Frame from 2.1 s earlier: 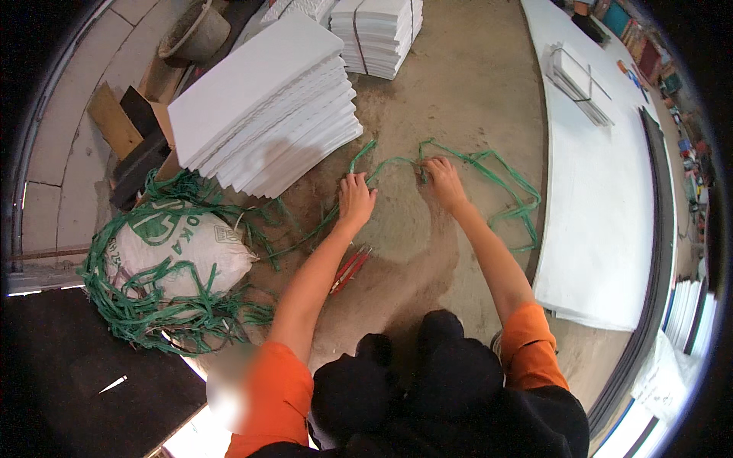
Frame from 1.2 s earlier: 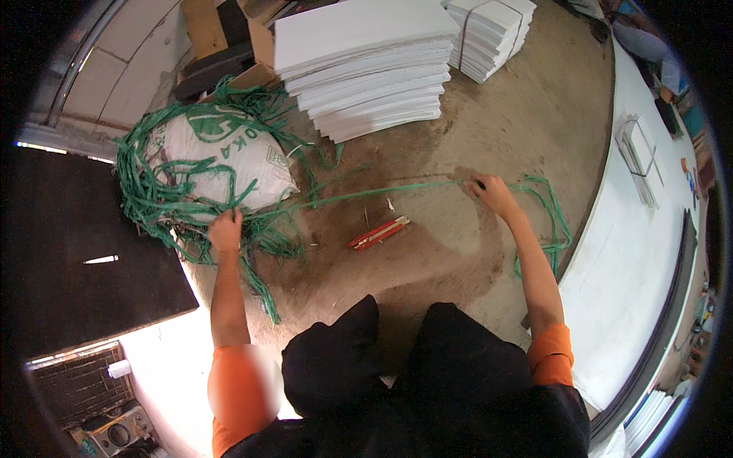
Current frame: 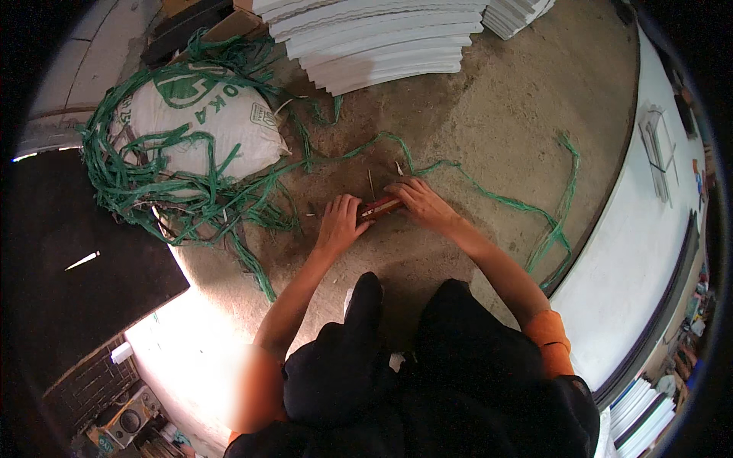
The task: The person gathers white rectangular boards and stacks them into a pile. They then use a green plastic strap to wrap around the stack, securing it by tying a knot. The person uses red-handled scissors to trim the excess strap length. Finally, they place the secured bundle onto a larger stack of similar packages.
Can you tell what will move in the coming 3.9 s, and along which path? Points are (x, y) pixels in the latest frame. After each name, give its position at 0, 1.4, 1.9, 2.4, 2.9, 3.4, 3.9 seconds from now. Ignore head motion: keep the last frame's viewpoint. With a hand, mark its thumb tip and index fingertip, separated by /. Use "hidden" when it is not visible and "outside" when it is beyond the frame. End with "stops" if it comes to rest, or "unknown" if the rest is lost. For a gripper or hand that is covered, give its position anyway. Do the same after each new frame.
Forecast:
red utility knife: (379, 207) (553, 181) stops
batch of white boards: outside outside outside outside outside outside (459, 10)
left hand: (367, 221)/(359, 200) (294, 34)/(266, 25) outside outside outside/(269, 0) outside/(288, 2) (403, 93)/(394, 82)
right hand: (403, 206)/(390, 188) outside outside outside outside outside (504, 18)/(536, 42)

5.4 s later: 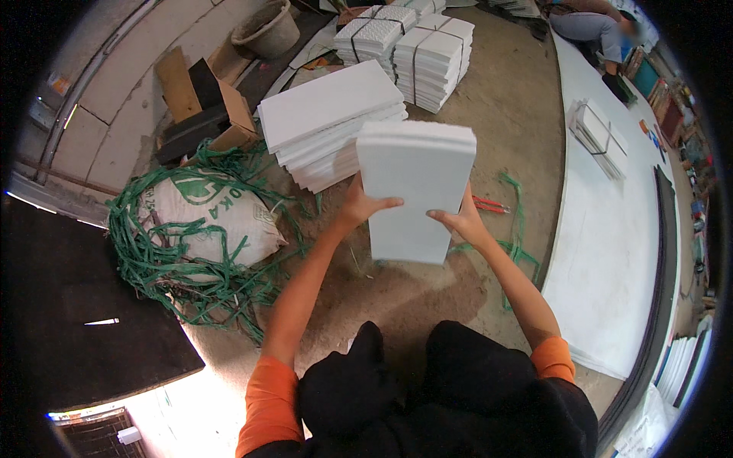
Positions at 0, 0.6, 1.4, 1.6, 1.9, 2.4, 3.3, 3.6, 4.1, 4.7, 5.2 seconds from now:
green plastic strap: (460, 247) (460, 247) (362, 222) (477, 250) (444, 236) stops
batch of white boards: (413, 192) (428, 198) (411, 212) (397, 229) (393, 236) (393, 236) (393, 236) (393, 236) (393, 236) hidden hidden
batch of white boards: (329, 103) (329, 103) (329, 103) (329, 103) (329, 103) (316, 100) (325, 105) (372, 137) (397, 180) (398, 227) (389, 241)
left hand: (401, 205)/(384, 175) (366, 243)/(362, 231) (355, 209)/(350, 205) (350, 210)/(347, 211) (291, 180)/(293, 177) (274, 127)/(276, 131) (298, 127)/(297, 139) (307, 140)/(315, 142) (387, 197)/(354, 159) (381, 217)/(360, 199) (285, 169)/(279, 165)
right hand: (431, 218)/(452, 172) (448, 198)/(450, 187) (439, 210)/(438, 208) (418, 224)/(424, 218) (431, 164)/(448, 148) (389, 98)/(416, 86) (366, 98)/(387, 110) (406, 134)/(421, 118) (416, 203)/(441, 165) (417, 223)/(443, 214) (318, 170)/(303, 135)

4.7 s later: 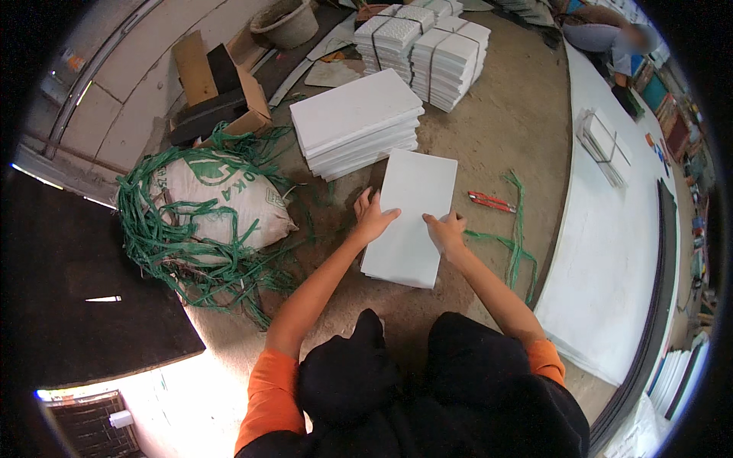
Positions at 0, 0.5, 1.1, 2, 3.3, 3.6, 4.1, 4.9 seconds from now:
batch of white boards: (355, 112) (354, 109) (354, 105) (403, 149) (414, 212) stops
left hand: (393, 208)/(373, 189) (303, 155)/(296, 150) (303, 149)/(307, 149) (371, 170)/(368, 156) (342, 182)/(329, 175) (308, 160)/(310, 160) (304, 154)/(311, 156) (308, 160)/(315, 167)
right hand: (427, 216)/(452, 209) (335, 157)/(324, 123) (324, 145)/(314, 119) (446, 194)/(440, 170) (414, 176)/(432, 146) (336, 161)/(326, 130) (326, 152)/(317, 126) (329, 164)/(319, 136)

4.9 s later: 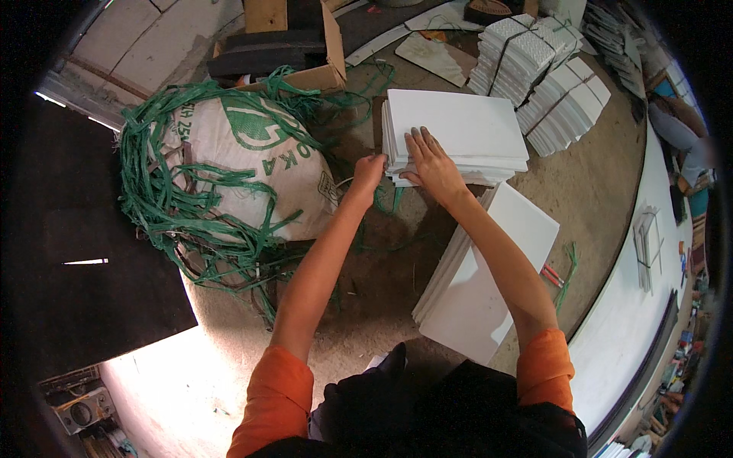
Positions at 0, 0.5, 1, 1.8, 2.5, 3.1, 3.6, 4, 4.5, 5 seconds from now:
batch of white boards: (456, 126) (456, 126) (458, 123) (462, 120) (461, 118) (478, 107) (515, 209) (581, 229) (562, 241) (502, 280)
left hand: (385, 155)/(389, 165) (378, 154)/(386, 160) (380, 149)/(389, 153) (388, 152)/(394, 161) (388, 138)/(389, 150) (385, 127)/(415, 118) (470, 217)/(468, 205) (503, 250)/(512, 170) (517, 259)/(509, 201) (497, 246)/(484, 231)
right hand: (409, 171)/(411, 134) (412, 171)/(411, 137) (411, 167)/(410, 129) (423, 165)/(414, 129) (424, 167)/(417, 122) (467, 183)/(462, 138) (542, 297)/(568, 274) (580, 277)/(629, 231) (529, 286)/(579, 242) (515, 280)/(519, 269)

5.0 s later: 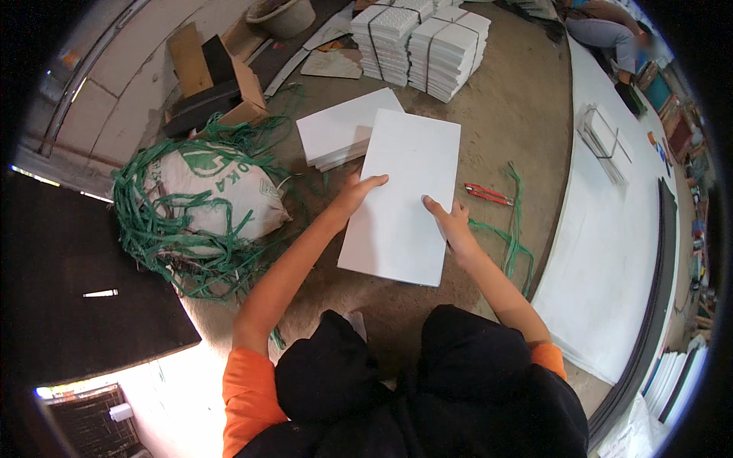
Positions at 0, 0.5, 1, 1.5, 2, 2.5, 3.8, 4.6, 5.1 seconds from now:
green plastic strap: (493, 230) (493, 230) (487, 231) (477, 219) (493, 271) (352, 192) (425, 187) (418, 179) (432, 182)
left hand: (386, 173)/(384, 171) (360, 186)/(377, 194) (368, 203)/(368, 196) (352, 216)/(345, 204) (343, 245)/(331, 228) (329, 190)/(330, 194) (422, 178)/(420, 178) (411, 177)/(400, 177) (422, 184)/(410, 179)
right hand: (428, 200)/(443, 196) (456, 208)/(446, 206) (480, 229)/(481, 229) (455, 230)/(457, 212) (452, 255)/(460, 242) (473, 237)/(480, 235) (426, 196)/(423, 186) (471, 175)/(466, 163) (558, 179)/(569, 174)

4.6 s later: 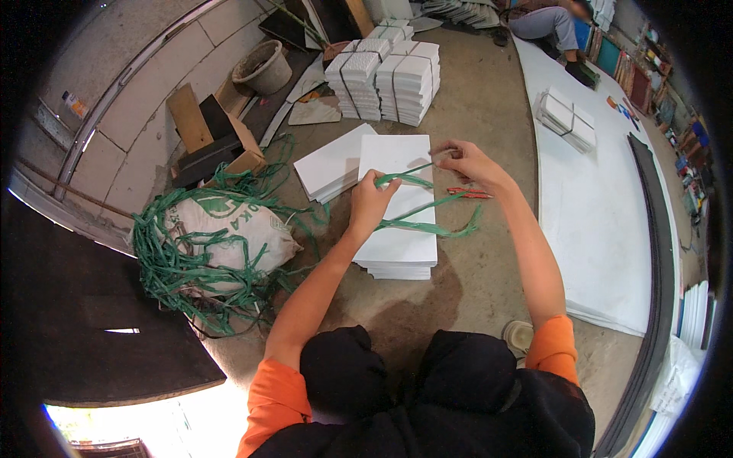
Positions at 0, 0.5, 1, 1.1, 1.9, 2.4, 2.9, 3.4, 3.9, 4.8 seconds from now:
green plastic strap: (401, 177) (413, 179) (410, 179) (405, 178) (423, 208) (422, 218) (423, 232) (410, 221) (411, 222) (417, 188)
batch of white boards: (396, 200) (396, 200) (396, 200) (396, 200) (394, 199) (382, 207) (378, 215) (400, 189) stops
left hand: (396, 180)/(388, 183) (405, 182)/(396, 182) (401, 180)/(391, 183) (399, 179)/(389, 183) (415, 273)/(387, 261) (390, 279)/(390, 276) (400, 268)/(400, 267) (357, 240)/(358, 237) (323, 224)/(324, 232) (413, 188)/(404, 184)
right hand: (441, 165)/(436, 159) (512, 149)/(523, 145) (457, 170)/(458, 148) (425, 180)/(420, 161) (428, 146)/(426, 136) (432, 177)/(427, 172) (434, 180)/(424, 180) (460, 209)/(458, 207) (435, 237)/(448, 226) (451, 185)/(450, 191)

